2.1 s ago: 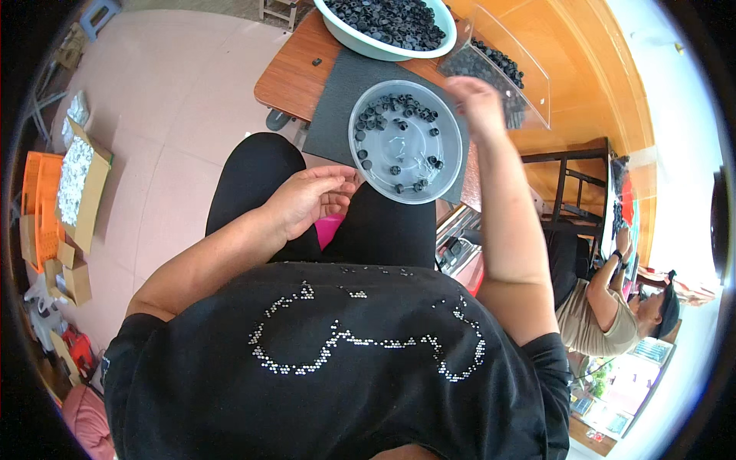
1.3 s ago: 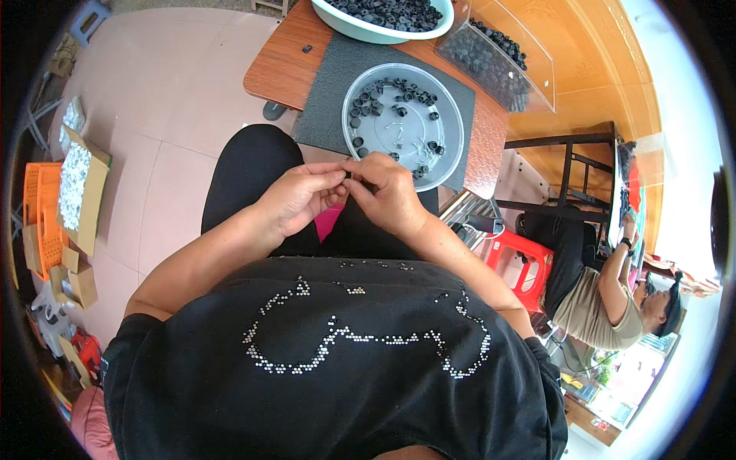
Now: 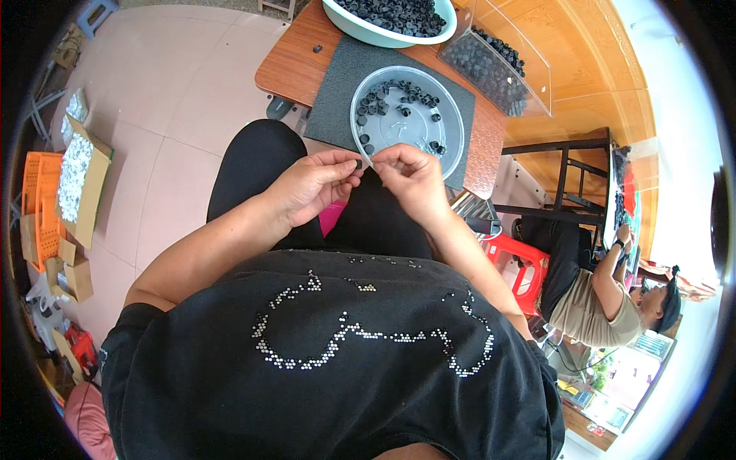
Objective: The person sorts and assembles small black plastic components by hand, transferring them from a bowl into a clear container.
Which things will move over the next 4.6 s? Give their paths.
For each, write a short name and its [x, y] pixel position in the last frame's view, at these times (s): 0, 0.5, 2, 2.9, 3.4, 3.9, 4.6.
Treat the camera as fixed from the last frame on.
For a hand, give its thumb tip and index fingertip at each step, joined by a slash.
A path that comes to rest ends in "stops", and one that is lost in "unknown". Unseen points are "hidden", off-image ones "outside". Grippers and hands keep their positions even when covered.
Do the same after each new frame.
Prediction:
small black plastic base: [359, 164] [366, 170] [367, 173] [370, 175] [371, 179] [373, 178] [387, 149]
left hand: [353, 159]/[365, 158] [358, 164]/[371, 162] [362, 166]/[372, 165] [361, 167]/[375, 168] [365, 172]/[375, 171] [364, 171]/[374, 169] [348, 163]/[357, 163]
right hand: [380, 165]/[377, 160] [386, 164]/[383, 158] [382, 165]/[381, 164] [386, 167]/[388, 163] [384, 176]/[386, 174] [378, 178]/[380, 170] [380, 149]/[379, 139]

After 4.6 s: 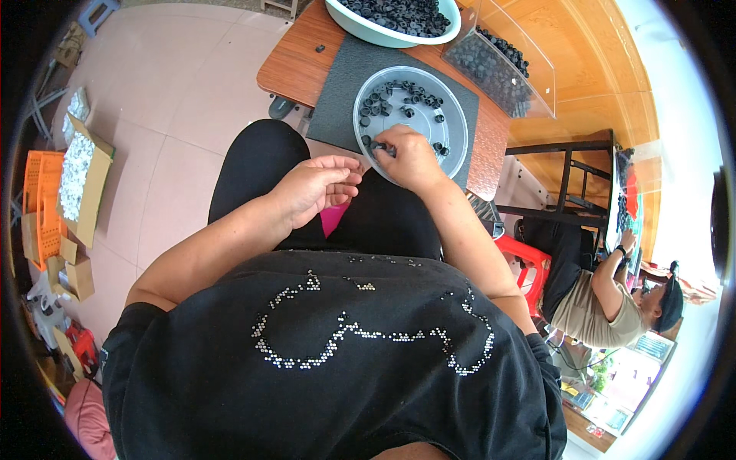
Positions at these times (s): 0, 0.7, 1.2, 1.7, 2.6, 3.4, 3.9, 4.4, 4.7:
small black plastic base: [390, 151] [400, 168] [390, 180] [392, 179] [385, 186] [381, 193] [380, 201] stops
round black plastic cap: [375, 146] [364, 165] [368, 169] [371, 174] [377, 184] [379, 189] [378, 199] [377, 208] [379, 205]
left hand: [350, 165]/[360, 164] [358, 158]/[375, 156] [361, 160]/[373, 156] [363, 165]/[377, 161] [371, 175]/[385, 168] [372, 175]/[378, 175] [374, 183]/[374, 186] [378, 193]/[375, 192] [378, 195]/[375, 197]
right hand: [383, 151]/[383, 140] [400, 170]/[401, 162] [391, 180]/[393, 176] [390, 184]/[395, 172] [385, 191]/[392, 178] [379, 200]/[387, 178] [376, 210]/[383, 193] [380, 218]/[383, 199] [379, 211]/[383, 201]

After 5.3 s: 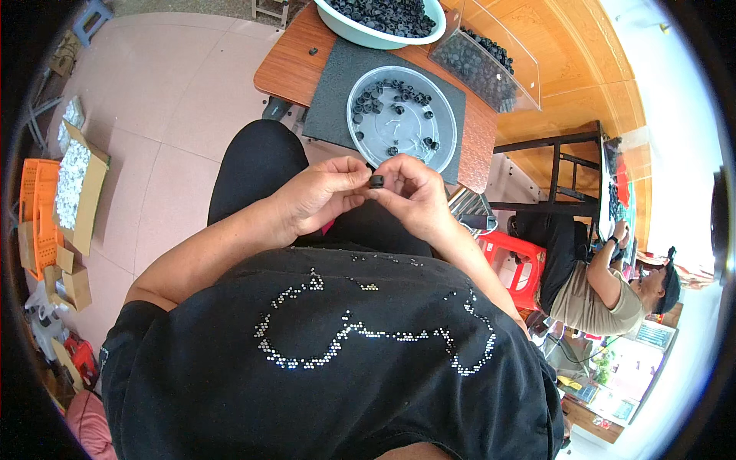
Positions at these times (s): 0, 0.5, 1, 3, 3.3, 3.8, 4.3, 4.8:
small black plastic base: [399, 109] [399, 109] [399, 109] [351, 159] [353, 160] [357, 161] [360, 167] [361, 167]
left hand: [367, 166]/[366, 172] [351, 158]/[359, 156] [343, 159]/[351, 155] [348, 151]/[356, 152] [348, 152]/[359, 150] [352, 152]/[363, 154] [355, 160]/[365, 161] [354, 154]/[371, 163]
right hand: [375, 192]/[383, 179] [441, 113]/[440, 112] [410, 111]/[413, 105] [403, 128]/[405, 127] [402, 130]/[400, 122] [369, 156]/[370, 155] [373, 165]/[371, 160] [368, 173]/[366, 153]

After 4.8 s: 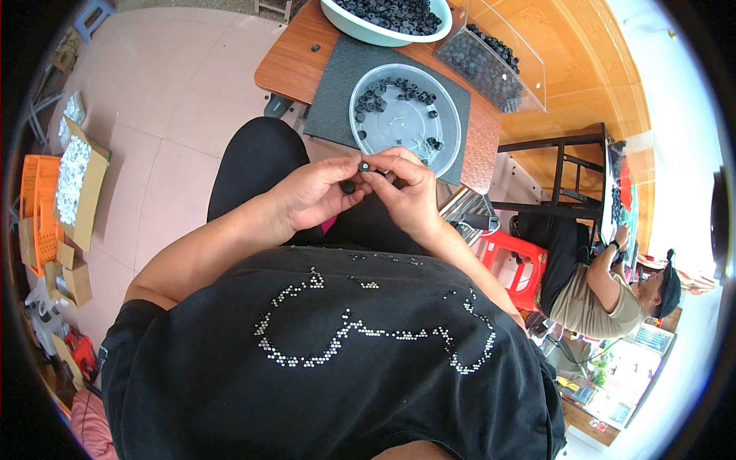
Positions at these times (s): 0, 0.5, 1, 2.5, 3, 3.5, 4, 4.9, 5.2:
small black plastic base: [363, 167] [379, 167] [375, 168] [375, 174] [372, 175] [373, 174] [372, 174] hidden hidden
round black plastic cap: [347, 186] [348, 172] [357, 167] [368, 173] [371, 172] [372, 172] [372, 173] hidden hidden
left hand: [356, 154]/[374, 163] [352, 153]/[366, 158] [352, 157]/[369, 154] [364, 164]/[379, 160] [363, 163]/[380, 158] [364, 166]/[381, 159] [366, 168]/[381, 164] [351, 161]/[359, 154] [345, 161]/[354, 154]
right hand: [371, 174]/[369, 154] [384, 167]/[390, 160] [381, 175]/[380, 164] [372, 184]/[381, 157] [368, 183]/[371, 158] [371, 183]/[369, 163] [369, 179]/[366, 169] [491, 67]/[489, 67] [404, 99]/[404, 93]

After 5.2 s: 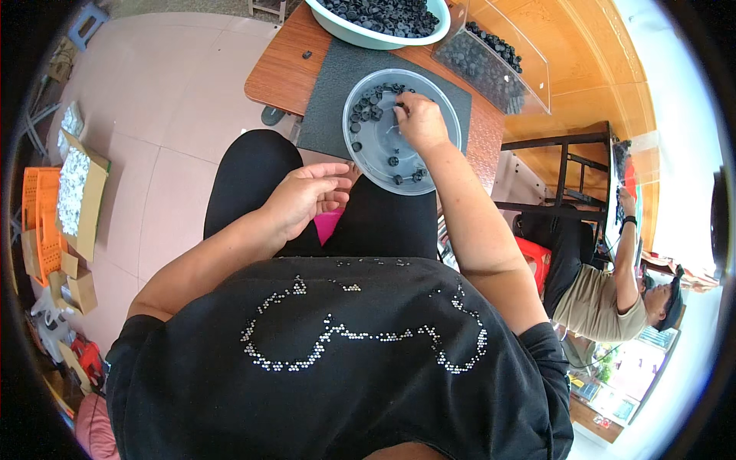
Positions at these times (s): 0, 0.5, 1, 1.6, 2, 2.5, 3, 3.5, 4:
small black plastic base: [399, 105] [353, 180] [354, 182] [355, 185] [360, 193] [360, 196] [362, 204] [393, 157] [382, 152]
left hand: [342, 176]/[351, 167] [347, 169]/[360, 171] [347, 172]/[349, 174] [349, 172]/[359, 171] [356, 177]/[366, 176] [355, 177]/[364, 176] [358, 188]/[366, 188] [349, 167]/[363, 170] [341, 168]/[351, 163]
right hand: [403, 106]/[403, 99] [355, 176]/[351, 172] [426, 139]/[428, 139] [376, 170]/[372, 166] [375, 173]/[372, 174] [380, 182]/[380, 178] [372, 193]/[372, 191] [379, 151]/[378, 137] [373, 149]/[369, 134]

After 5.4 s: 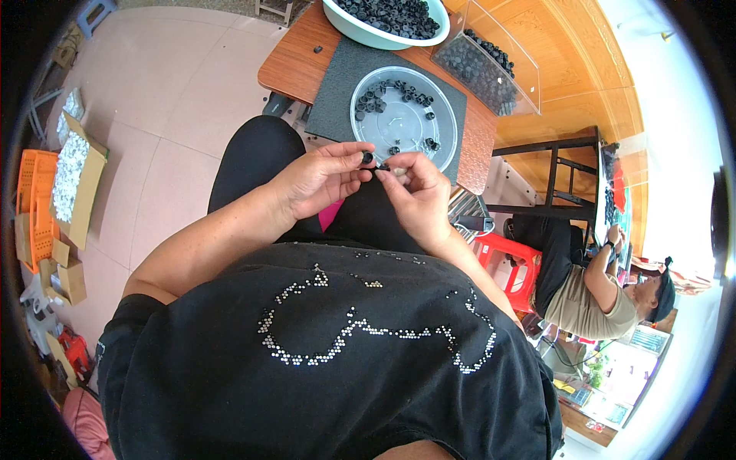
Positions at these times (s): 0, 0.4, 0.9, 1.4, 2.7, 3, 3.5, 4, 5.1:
round black plastic cap: [367, 158] [370, 160] [373, 161] [373, 162] [373, 164] [373, 164] [375, 167] [374, 176] [377, 174]
left hand: [360, 150]/[375, 147] [363, 157]/[377, 151] [366, 157]/[378, 149] [363, 155]/[377, 151] [366, 158]/[381, 153] [366, 158]/[382, 154] [368, 157]/[379, 154] [370, 164]/[374, 162] [375, 154]/[386, 161]
right hand: [387, 170]/[389, 159] [380, 173]/[386, 166] [377, 174]/[385, 164] [380, 171]/[386, 162] [381, 174]/[387, 162] [380, 173]/[387, 162] [376, 179]/[382, 156] [373, 186]/[377, 169] [377, 185]/[381, 168]

